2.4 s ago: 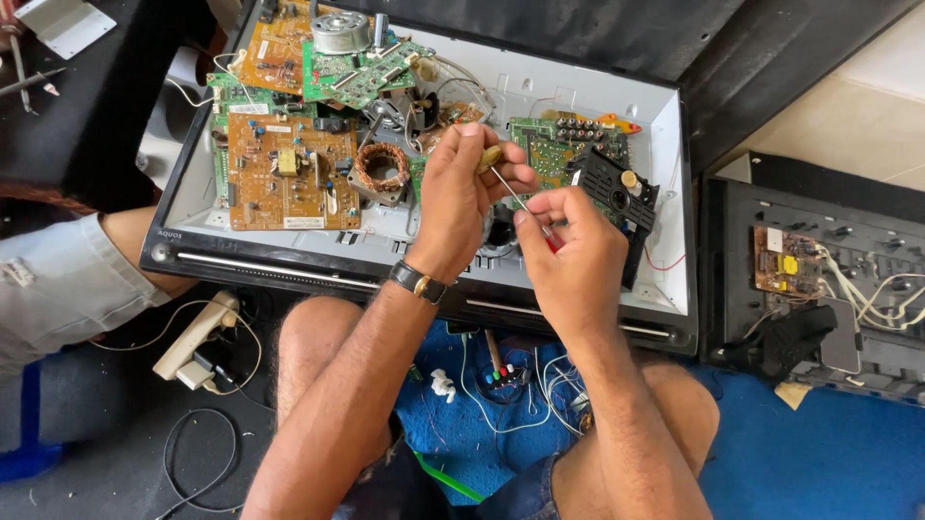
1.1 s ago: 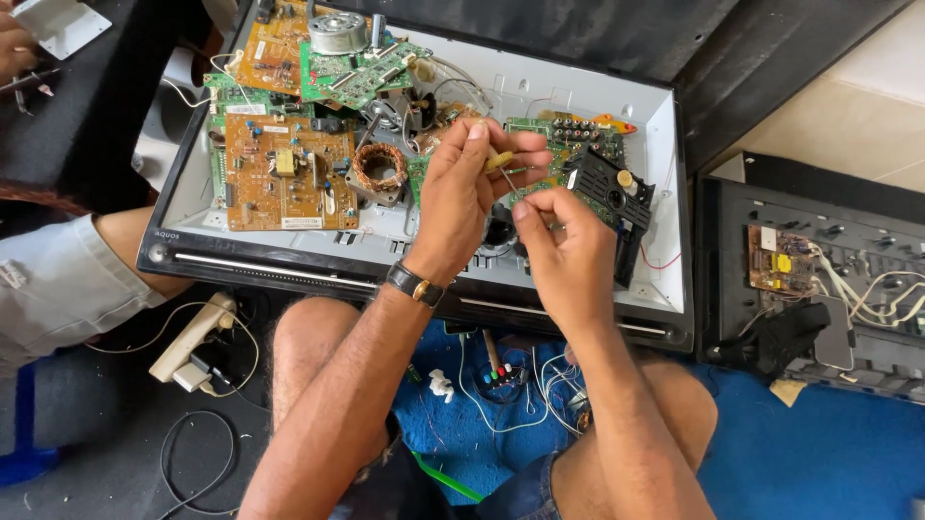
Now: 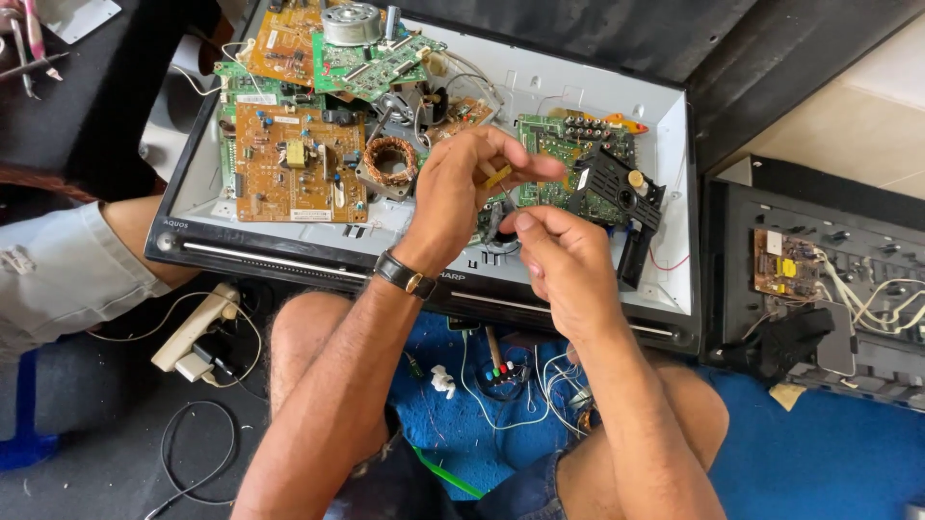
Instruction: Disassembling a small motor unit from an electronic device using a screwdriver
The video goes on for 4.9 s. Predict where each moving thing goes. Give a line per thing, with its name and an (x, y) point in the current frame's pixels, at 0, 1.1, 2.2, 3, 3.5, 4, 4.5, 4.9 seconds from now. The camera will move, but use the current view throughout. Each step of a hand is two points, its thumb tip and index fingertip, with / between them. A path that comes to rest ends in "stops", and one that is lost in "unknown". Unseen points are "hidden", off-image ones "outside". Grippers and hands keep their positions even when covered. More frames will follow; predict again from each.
red-handled screwdriver: (526, 221) (525, 214) (518, 226) (505, 221) (513, 256) (519, 248) (501, 273) (496, 241)
small motor unit with yellow gear: (496, 178) (506, 176) (496, 196) (488, 197) (497, 223) (493, 226) (486, 243) (482, 219)
left hand: (487, 147)/(519, 162) (493, 114)/(519, 177) (503, 132)/(470, 203) (487, 139)/(461, 211) (514, 162)/(477, 223) (508, 171)/(478, 215) (507, 194)/(470, 231) (486, 158)/(467, 224)
right hand: (521, 214)/(505, 220) (528, 222)/(509, 205) (526, 234)/(501, 234) (513, 232)/(504, 216) (527, 261)/(498, 271) (513, 250)/(509, 238) (508, 283)/(478, 300) (503, 249)/(490, 227)

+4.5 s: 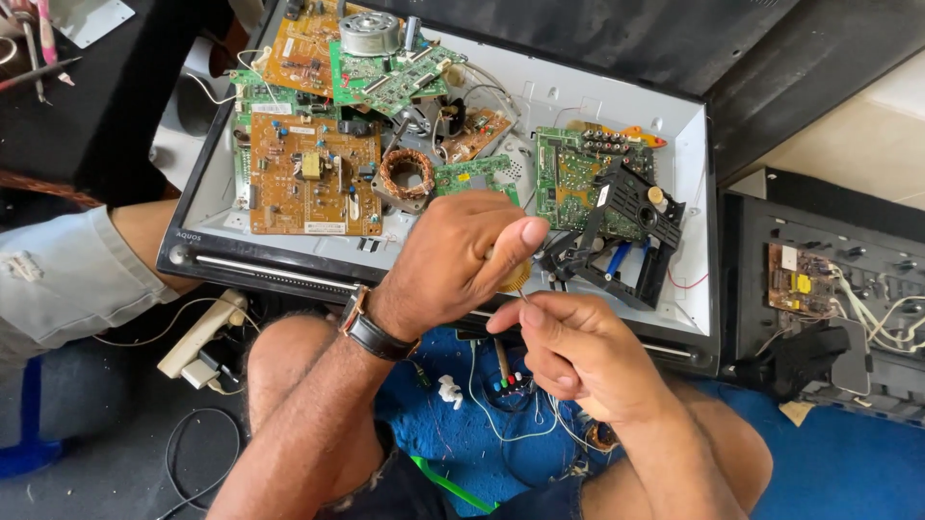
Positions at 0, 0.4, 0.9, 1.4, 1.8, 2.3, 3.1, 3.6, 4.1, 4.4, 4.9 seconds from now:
red-handled screwdriver: (525, 300) (521, 269) (515, 310) (529, 292) (542, 344) (554, 331) (577, 307) (597, 286) (612, 292) (624, 305) (633, 306)
small motor unit with yellow gear: (515, 276) (508, 247) (509, 292) (522, 277) (514, 282) (528, 262) (536, 260) (561, 244) (574, 252) (583, 260) (581, 258)
left hand: (540, 226)/(496, 261) (515, 184)/(490, 249) (531, 240)/(484, 293) (524, 221)/(500, 280) (520, 234)/(489, 281) (518, 199)/(511, 279) (527, 204)/(514, 280) (544, 216)/(535, 269) (556, 245)/(547, 267) (565, 274)/(560, 268) (554, 244)/(550, 279)
right hand: (533, 312)/(499, 327) (529, 277)/(515, 254) (522, 318)/(491, 335) (532, 300)/(509, 293) (528, 307)/(491, 324) (511, 273)/(540, 234) (530, 270)/(536, 232) (558, 267)/(566, 215) (559, 270)/(588, 225) (569, 271)/(599, 236) (571, 276)/(602, 234)

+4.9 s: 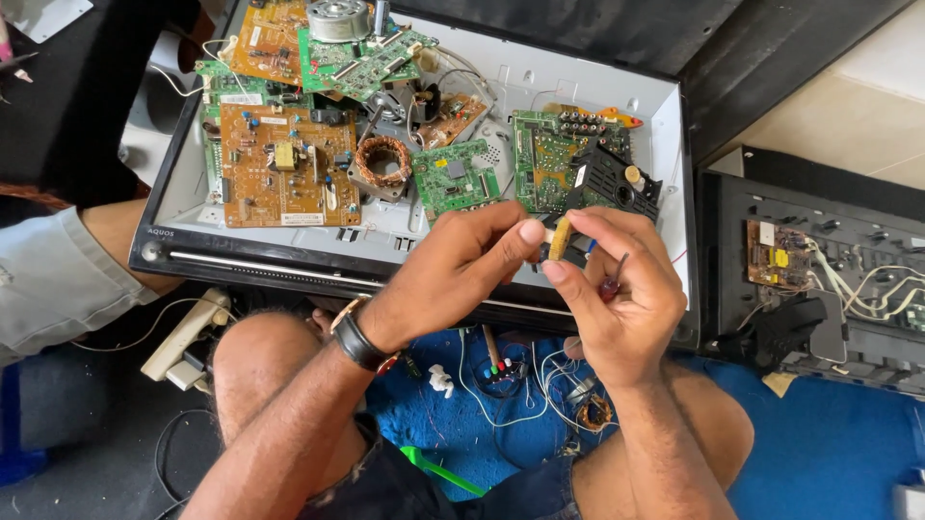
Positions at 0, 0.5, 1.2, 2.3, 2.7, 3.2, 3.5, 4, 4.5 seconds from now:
red-handled screwdriver: (610, 283) (597, 275) (550, 248) (538, 246) (533, 251) (515, 250) (507, 246) (504, 260) (501, 258)
small motor unit with yellow gear: (558, 238) (453, 187) (467, 181) (481, 191) (472, 192) (473, 206) (473, 207) (478, 223) (480, 227)
left hand: (531, 224)/(529, 261) (434, 157)/(447, 185) (451, 154)/(459, 197) (465, 158)/(471, 207) (458, 164)/(462, 212) (459, 168)/(463, 214) (459, 169)/(463, 217) (469, 188)/(465, 229) (468, 182)/(465, 226)
right hand: (550, 257)/(578, 213) (593, 261)/(584, 201) (559, 262)/(539, 242) (541, 253)/(526, 234) (521, 255)/(516, 230) (534, 263)/(505, 269) (508, 257)/(499, 230) (516, 273)/(486, 265) (507, 269)/(483, 265)

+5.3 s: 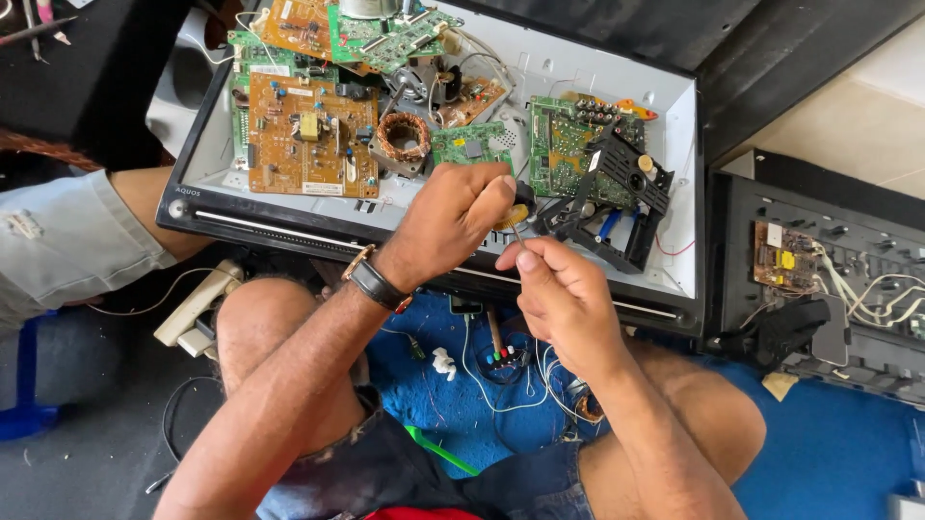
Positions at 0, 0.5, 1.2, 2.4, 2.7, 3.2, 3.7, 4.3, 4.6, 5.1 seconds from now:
red-handled screwdriver: (520, 244) (523, 244) (549, 253) (552, 248) (528, 230) (526, 243) (529, 241) (527, 230) (528, 232) (525, 254)
small motor unit with yellow gear: (512, 217) (514, 227) (492, 182) (505, 195) (510, 205) (510, 210) (515, 214) (512, 207) (515, 207) (515, 230)
left hand: (510, 179)/(492, 218) (510, 185)/(492, 226) (481, 157)/(486, 191) (501, 172)/(501, 205) (498, 174)/(492, 216) (502, 177)/(492, 218) (514, 180)/(498, 218) (510, 148)/(495, 211) (515, 150)/(503, 214) (517, 177)/(503, 223)
right hand: (527, 256)/(499, 256) (527, 254)/(516, 256) (540, 260)/(531, 236) (550, 242)/(532, 215) (546, 252)/(525, 222) (541, 255)/(509, 241) (541, 256)/(518, 248) (539, 245)/(520, 239) (539, 241)/(527, 229) (529, 266)/(505, 263)

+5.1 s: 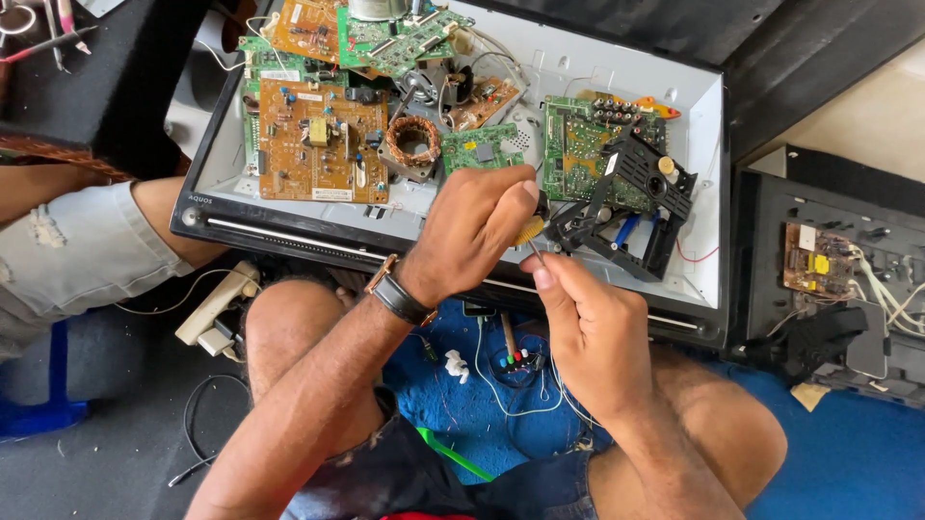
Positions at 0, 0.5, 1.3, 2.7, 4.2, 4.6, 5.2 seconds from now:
red-handled screwdriver: (538, 256) (531, 273) (557, 303) (539, 252) hidden hidden hidden
small motor unit with yellow gear: (528, 231) (523, 247) (525, 264) (532, 231) hidden hidden hidden
left hand: (529, 176)/(515, 223) (532, 193)/(521, 227) (527, 238)/(546, 242) (539, 171)/(527, 216) (495, 152)/(475, 192) (483, 160)/(462, 202) (476, 153)/(459, 182)
right hand: (542, 269)/(517, 265) (549, 278)/(519, 295) (529, 283)/(524, 286) (546, 268)/(531, 255) (464, 370)/(454, 377) (469, 329)/(491, 328) (435, 285)/(454, 285)

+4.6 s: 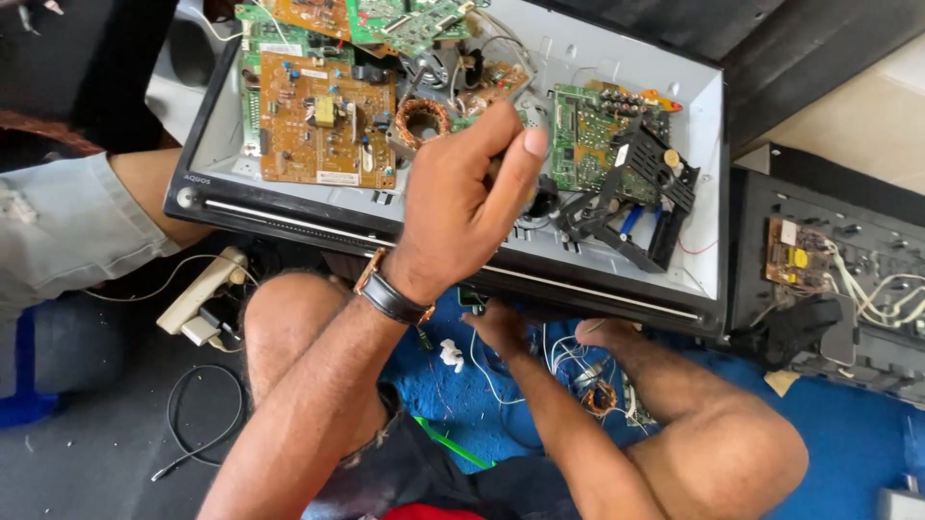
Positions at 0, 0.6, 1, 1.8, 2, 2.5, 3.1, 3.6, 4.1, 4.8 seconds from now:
smartphone: (473, 298) hidden hidden (446, 288) (448, 284) (448, 279) (444, 273) (441, 268) (430, 272) (427, 270)
left hand: (537, 137)/(508, 181) (519, 131)/(498, 161) (537, 146)/(510, 172) (471, 132)/(467, 167) (464, 128)/(456, 168) (471, 131)/(461, 176) (476, 295)/(467, 302) (398, 255)/(412, 267) (390, 265)/(400, 264) (407, 275)/(402, 267)
right hand: (465, 316)/(486, 316) (431, 272)/(449, 272) (420, 263)/(439, 255) (450, 313)/(461, 275) (456, 309)/(461, 269) (450, 299)/(464, 265) (447, 288)/(458, 278) (448, 288)/(465, 294) (450, 280)/(460, 281) (459, 275)/(471, 273)

